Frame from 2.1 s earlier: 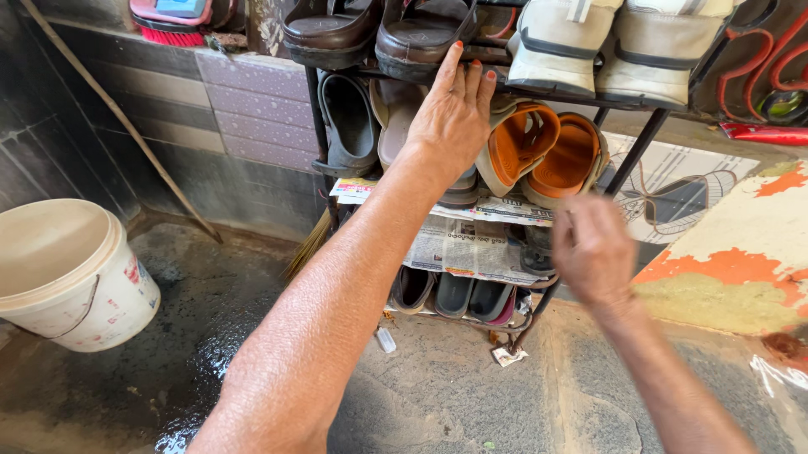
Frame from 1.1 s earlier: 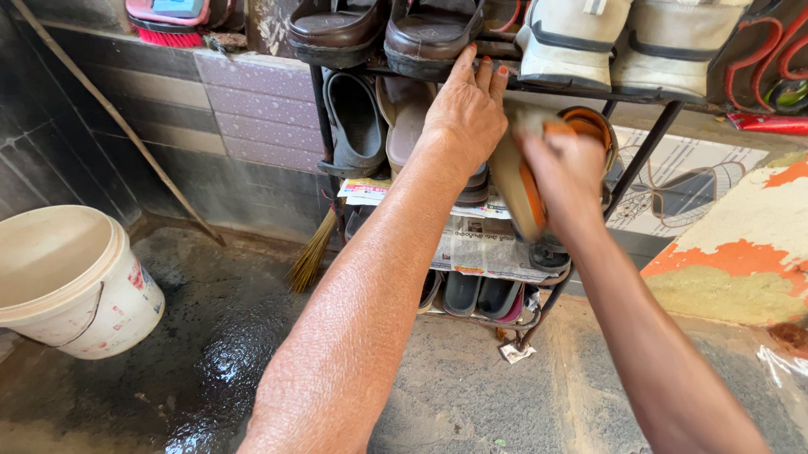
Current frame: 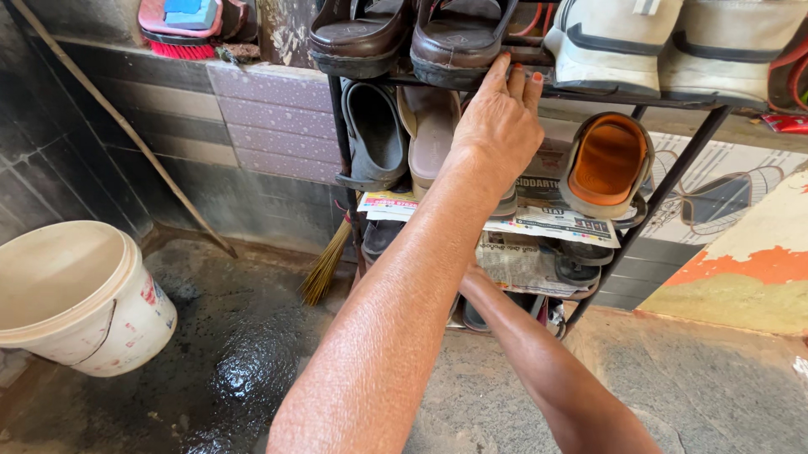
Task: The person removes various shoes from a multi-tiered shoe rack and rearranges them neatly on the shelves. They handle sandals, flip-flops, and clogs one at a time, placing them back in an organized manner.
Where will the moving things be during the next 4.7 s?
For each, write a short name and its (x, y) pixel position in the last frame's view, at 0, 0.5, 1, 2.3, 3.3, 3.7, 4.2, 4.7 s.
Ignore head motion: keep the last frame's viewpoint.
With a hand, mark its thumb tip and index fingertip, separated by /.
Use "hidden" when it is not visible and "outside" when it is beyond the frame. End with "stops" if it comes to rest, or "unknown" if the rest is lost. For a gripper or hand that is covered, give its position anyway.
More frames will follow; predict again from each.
grey clog with orange lining: (607, 164) (607, 164) (607, 164) (621, 228) (495, 257) (490, 257) (498, 251) (497, 258)
left hand: (507, 136)/(528, 93) (512, 141)/(530, 99) (509, 141)/(526, 102) (501, 138)/(518, 97) (503, 141)/(514, 112) stops
right hand: (412, 241)/(414, 225) (420, 228)/(411, 226) (420, 266)/(422, 250) (666, 224)/(692, 251) (519, 239)/(527, 238) (512, 237)/(520, 236) (489, 278)/(492, 266) (502, 152)/(514, 155)

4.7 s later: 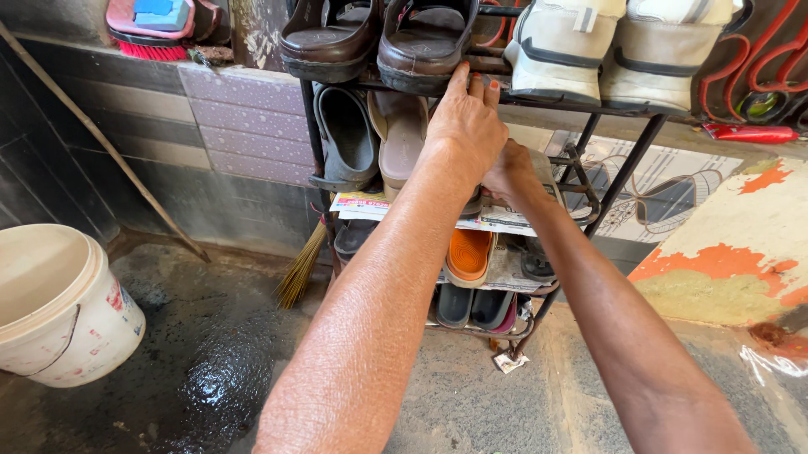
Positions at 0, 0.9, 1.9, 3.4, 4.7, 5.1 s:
dark flip-flop with maroon strap: (475, 194) (471, 197) (568, 181) (578, 186) stops
dark flip-flop with maroon strap: (471, 209) (471, 209) (471, 209) (480, 198) (572, 160) (582, 166)
right hand: (472, 158)/(483, 161) (463, 154)/(483, 144) (597, 188)/(604, 183) (452, 203)/(484, 186) (555, 205)/(603, 179) (415, 209)/(435, 183)

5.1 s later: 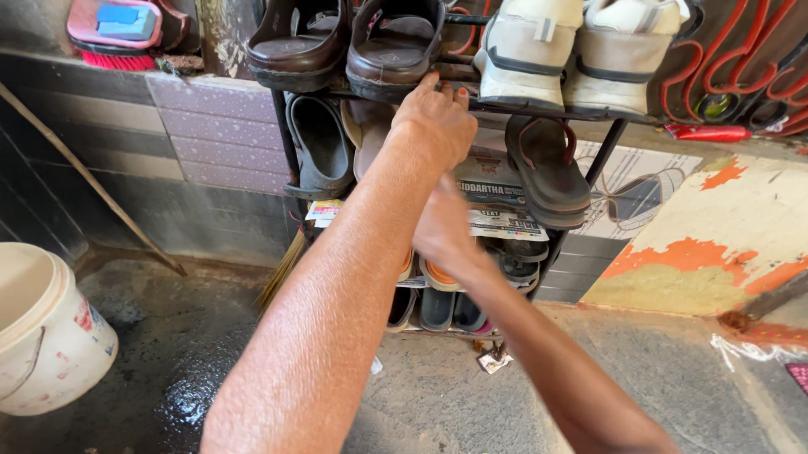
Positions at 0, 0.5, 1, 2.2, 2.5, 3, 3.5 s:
beige sandal: (370, 136) (373, 136) (477, 156) (492, 177) stops
beige sandal: hidden hidden (373, 153) (371, 156) (375, 156) (442, 152) (515, 148)
right hand: (393, 208)/(411, 182) (351, 180)/(360, 191) (451, 186)/(480, 156) (358, 209)/(364, 206) (356, 203)/(359, 206) (420, 212)/(443, 176) (509, 186)/(532, 155)

